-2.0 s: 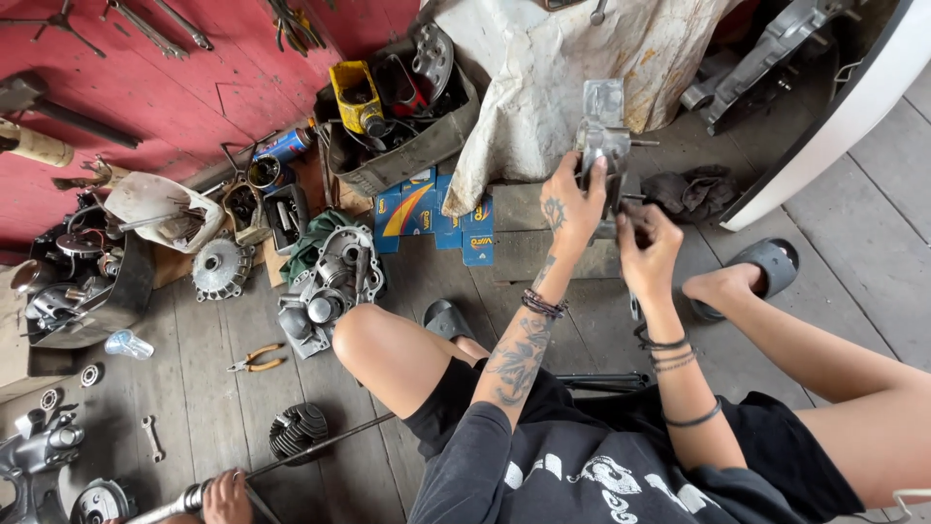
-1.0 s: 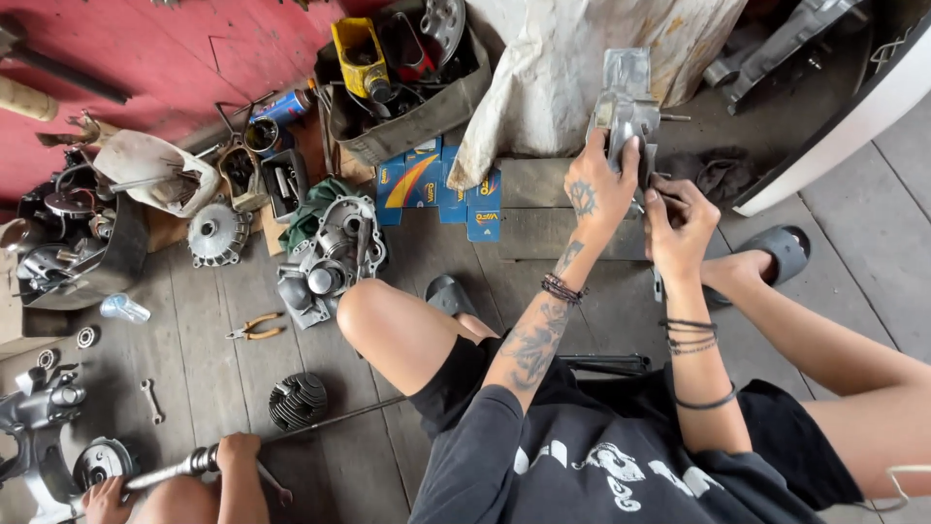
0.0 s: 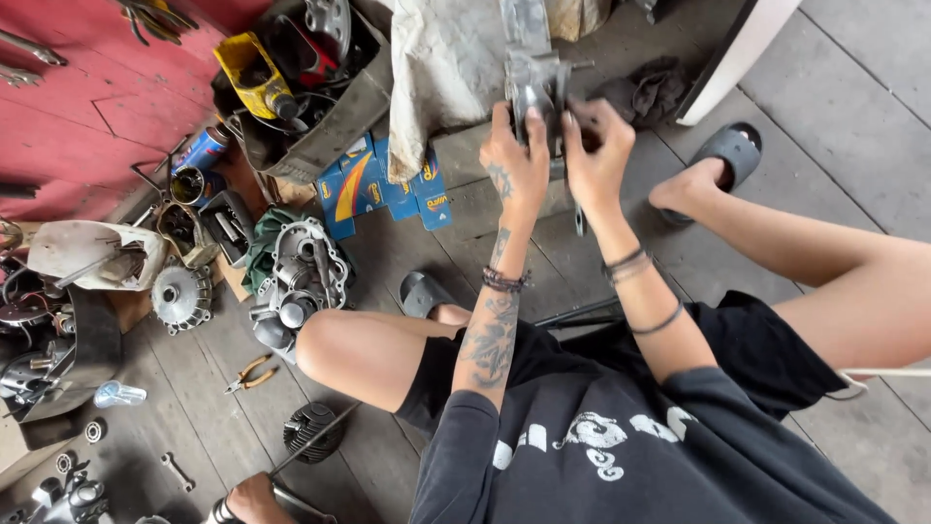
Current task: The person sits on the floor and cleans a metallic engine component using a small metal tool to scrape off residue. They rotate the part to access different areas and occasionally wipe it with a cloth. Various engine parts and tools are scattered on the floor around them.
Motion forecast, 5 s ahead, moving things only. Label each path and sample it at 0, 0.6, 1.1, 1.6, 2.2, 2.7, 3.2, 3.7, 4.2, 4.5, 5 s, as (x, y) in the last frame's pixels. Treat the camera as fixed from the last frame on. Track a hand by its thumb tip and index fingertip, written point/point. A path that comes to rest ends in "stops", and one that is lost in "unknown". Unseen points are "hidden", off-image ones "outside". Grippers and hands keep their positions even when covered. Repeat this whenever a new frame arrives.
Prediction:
gray metal engine casing: (534, 76) (523, 65) (526, 64) (562, 64) (550, 67) (529, 77) (530, 61) (511, 55) (539, 58) (531, 60) (525, 79)
black-handled wire brush: (572, 143) (570, 129) (577, 123) (586, 79) (584, 110) (566, 137) (574, 144) (551, 137) (573, 144) (568, 169) (560, 154)
left hand: (525, 111)/(518, 108) (507, 100)/(507, 106) (508, 96)/(507, 101) (542, 99)/(535, 101) (525, 98)/(518, 99) (501, 98)/(501, 105) (512, 90)/(512, 97) (499, 77)/(495, 86) (520, 69)/(517, 80) (516, 86)/(514, 90) (520, 115)/(511, 106)
right hand: (568, 117)/(564, 118) (557, 121)/(553, 132) (557, 105)/(552, 100) (577, 75)/(574, 87) (571, 95)/(566, 110) (546, 119)/(546, 124) (556, 115)/(551, 128) (536, 132)/(535, 131) (555, 127)/(552, 122) (559, 125)/(555, 130) (569, 121)/(559, 123)

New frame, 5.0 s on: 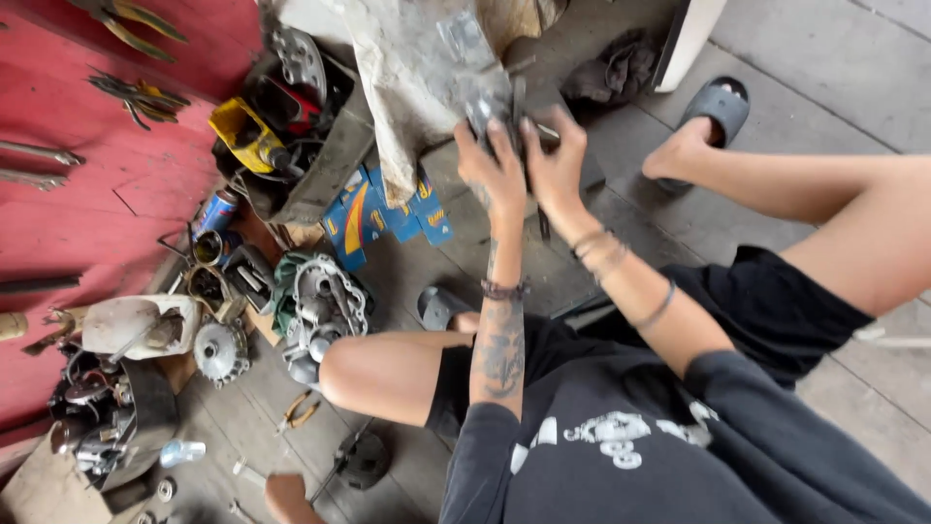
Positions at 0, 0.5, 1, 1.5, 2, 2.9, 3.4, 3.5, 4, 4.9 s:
gray metal engine casing: (480, 82) (480, 76) (469, 76) (480, 76) (471, 82) (491, 73) (466, 85) (462, 90) (473, 83) (501, 83)
black-handled wire brush: (529, 146) (533, 149) (513, 108) (535, 160) (530, 156) (598, 186) (536, 76) (540, 65) (552, 64) (561, 63)
left hand: (483, 116)/(474, 110) (486, 110)/(464, 103) (481, 107)/(467, 101) (471, 84)/(470, 86) (456, 91)/(455, 95) (469, 132)/(473, 132) (454, 130)/(456, 132) (450, 130)/(450, 136) (460, 136)/(465, 137) (482, 136)/(481, 142)
right hand: (530, 112)/(522, 116) (523, 116)/(523, 122) (505, 90)/(506, 95) (518, 143)/(521, 143) (515, 153)/(512, 146) (604, 190)/(598, 174) (525, 81)/(527, 82) (506, 62)/(519, 68) (534, 69)/(541, 64) (547, 70)/(557, 73)

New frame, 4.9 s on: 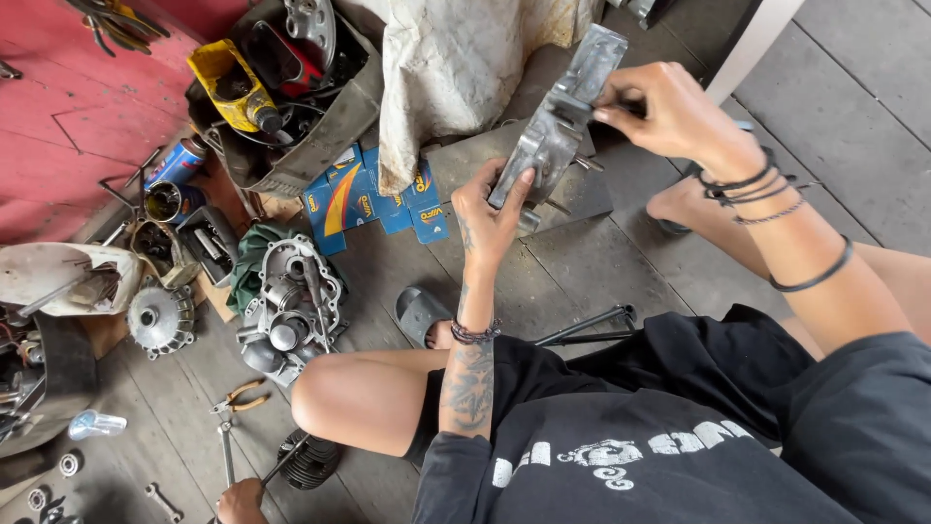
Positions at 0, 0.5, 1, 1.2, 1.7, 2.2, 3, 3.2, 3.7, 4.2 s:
gray metal engine casing: (560, 119) (545, 120) (557, 122) (555, 115) (556, 110) (572, 120) (547, 110) (537, 107) (530, 116) (484, 135)
black-handled wire brush: (618, 109) (613, 126) (604, 115) (608, 109) (611, 106) (635, 123) (610, 105) (603, 91) (589, 126) (541, 205)
left hand: (530, 172)/(521, 174) (517, 165)/(507, 165) (530, 161)/(521, 166) (536, 157)/(526, 161) (535, 153)/(526, 159) (546, 156)/(538, 154) (524, 154)/(515, 165) (521, 150)/(510, 158) (507, 139)/(492, 147) (470, 145)/(466, 147)
right hand: (603, 113)/(611, 118) (593, 124)/(599, 127) (603, 110)/(624, 116) (597, 117)/(604, 113) (604, 112)/(615, 112) (669, 122)/(672, 128) (587, 111)/(594, 107) (574, 95)/(587, 100) (571, 124)/(587, 126) (537, 194)/(531, 183)

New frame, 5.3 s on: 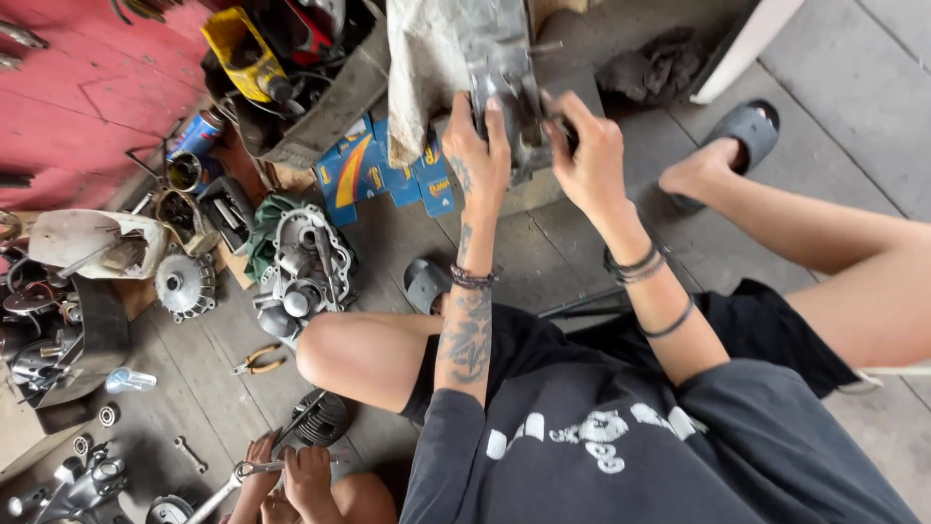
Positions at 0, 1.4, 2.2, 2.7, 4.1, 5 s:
gray metal engine casing: (502, 73) (528, 84) (531, 70) (536, 82) (536, 77) (531, 95)
black-handled wire brush: (559, 128) (562, 142) (554, 149) (572, 182) (572, 169) (603, 224)
left hand: (490, 99)/(488, 117) (505, 104)/(496, 123) (517, 102)/(513, 103) (520, 113)/(519, 121) (498, 113)/(513, 133) (514, 135)/(521, 132)
right hand: (548, 122)/(546, 117) (551, 120)/(547, 111) (554, 144)/(549, 125) (566, 172)/(561, 163) (559, 156)/(559, 166) (568, 157)/(571, 175)

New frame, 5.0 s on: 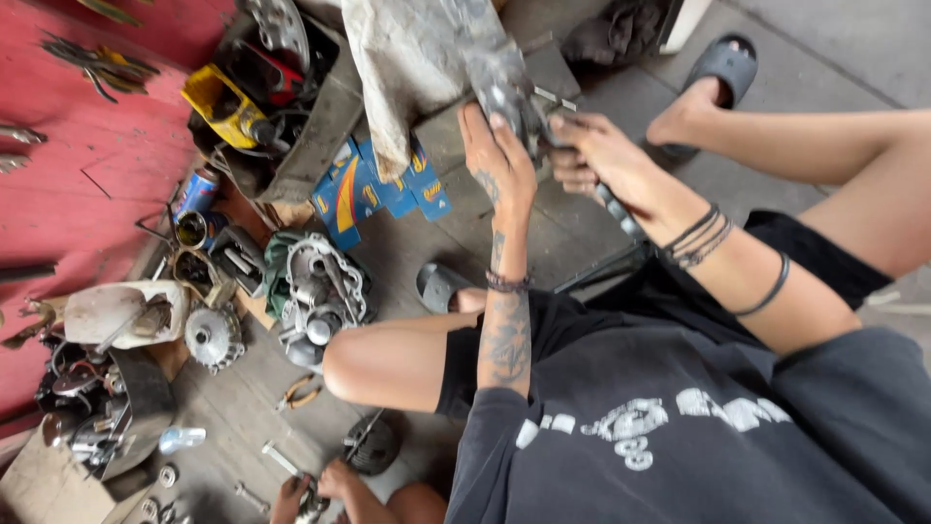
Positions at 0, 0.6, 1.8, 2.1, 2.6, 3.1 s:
gray metal engine casing: (496, 73) (479, 66) (487, 55) (496, 47) (501, 28) (490, 61)
black-handled wire brush: (594, 182) (553, 142) (558, 98) (554, 113) (560, 100) (557, 55)
left hand: (488, 114)/(495, 111) (469, 113)/(467, 96) (482, 97)/(471, 84) (492, 91)/(474, 80) (507, 61)/(503, 59) (456, 51)/(463, 73)
right hand: (545, 124)/(552, 141) (532, 124)/(539, 130) (537, 86)/(549, 95) (538, 100)/(551, 105) (549, 94)/(556, 101) (560, 59)/(558, 57)

